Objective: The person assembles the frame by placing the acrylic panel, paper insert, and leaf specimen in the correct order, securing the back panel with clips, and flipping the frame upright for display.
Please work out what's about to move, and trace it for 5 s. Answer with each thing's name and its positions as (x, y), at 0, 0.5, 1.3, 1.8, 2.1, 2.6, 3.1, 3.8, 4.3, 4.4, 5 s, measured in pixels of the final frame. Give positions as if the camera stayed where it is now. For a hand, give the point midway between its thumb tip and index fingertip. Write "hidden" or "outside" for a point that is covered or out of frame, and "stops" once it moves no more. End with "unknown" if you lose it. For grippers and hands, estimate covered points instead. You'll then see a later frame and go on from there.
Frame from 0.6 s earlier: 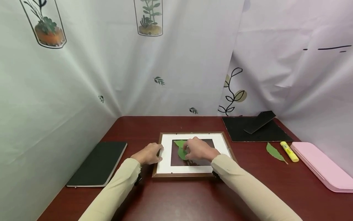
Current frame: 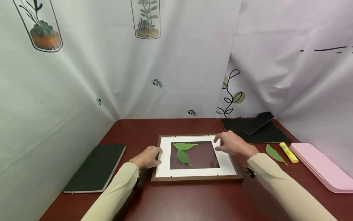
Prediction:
large light green leaf: (274, 153) (274, 153) (269, 151) (266, 150) (254, 149) (242, 147) (230, 146) (216, 151) (207, 154) (206, 154) (201, 153)
right hand: (214, 149) (267, 156) unknown

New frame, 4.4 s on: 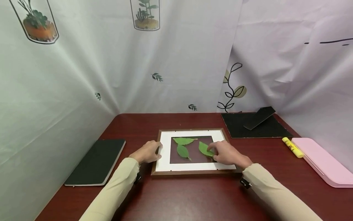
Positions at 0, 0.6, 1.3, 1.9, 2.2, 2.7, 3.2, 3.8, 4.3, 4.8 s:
right hand: (210, 155) (202, 156) (202, 155) (201, 153) (203, 152) (216, 146) (240, 138) (253, 127) (254, 120) (253, 119)

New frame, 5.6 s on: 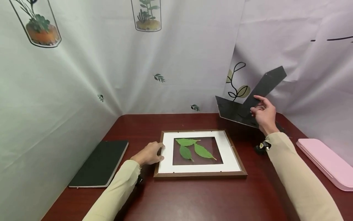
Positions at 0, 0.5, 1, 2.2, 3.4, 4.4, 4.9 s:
black back panel with stand: (247, 115) (226, 120) (204, 132) (197, 137) (198, 143) (196, 146) (197, 148)
left hand: (161, 154) (162, 140) (172, 131) (162, 139) (161, 152) (158, 158) (157, 158)
right hand: (252, 102) (226, 107) (204, 117) (221, 128) (226, 132) (222, 133) (222, 135)

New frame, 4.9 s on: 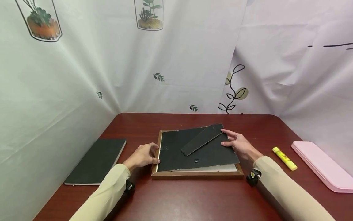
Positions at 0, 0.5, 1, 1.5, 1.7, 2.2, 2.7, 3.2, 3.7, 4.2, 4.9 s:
left hand: (156, 157) (156, 157) (156, 158) (156, 157) (156, 157) (156, 158) (156, 158) (157, 158) (156, 158) (156, 158) (163, 160)
right hand: (220, 136) (219, 139) (217, 142) (216, 142) (216, 143) (216, 145) (221, 143) stops

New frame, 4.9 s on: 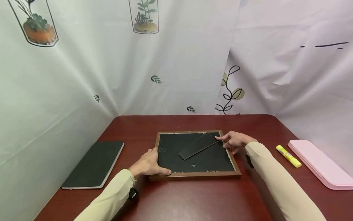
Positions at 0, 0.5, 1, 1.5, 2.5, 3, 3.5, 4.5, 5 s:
left hand: (161, 161) (163, 157) (163, 158) (163, 158) (163, 160) (166, 153) (165, 137) stops
right hand: (218, 143) (219, 142) (214, 149) (207, 156) (208, 157) (207, 157) (205, 150) (207, 139) (207, 139)

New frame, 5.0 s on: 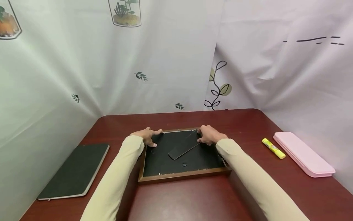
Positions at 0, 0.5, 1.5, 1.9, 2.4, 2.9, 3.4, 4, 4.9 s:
black back panel with stand: (183, 152) (183, 152) (183, 152) (184, 152) (184, 152) (180, 145) (172, 127) (167, 121) (179, 118)
wooden picture frame: (183, 153) (183, 153) (183, 153) (183, 153) (184, 153) (180, 147) (169, 130) (162, 123) (176, 120)
left hand: (156, 137) (152, 136) (145, 154) (143, 161) (148, 160) (142, 148) (141, 116) (146, 102) (172, 99)
right hand: (196, 137) (197, 142) (198, 136) (214, 147) (214, 148) (212, 148) (196, 146) (184, 149) (185, 117)

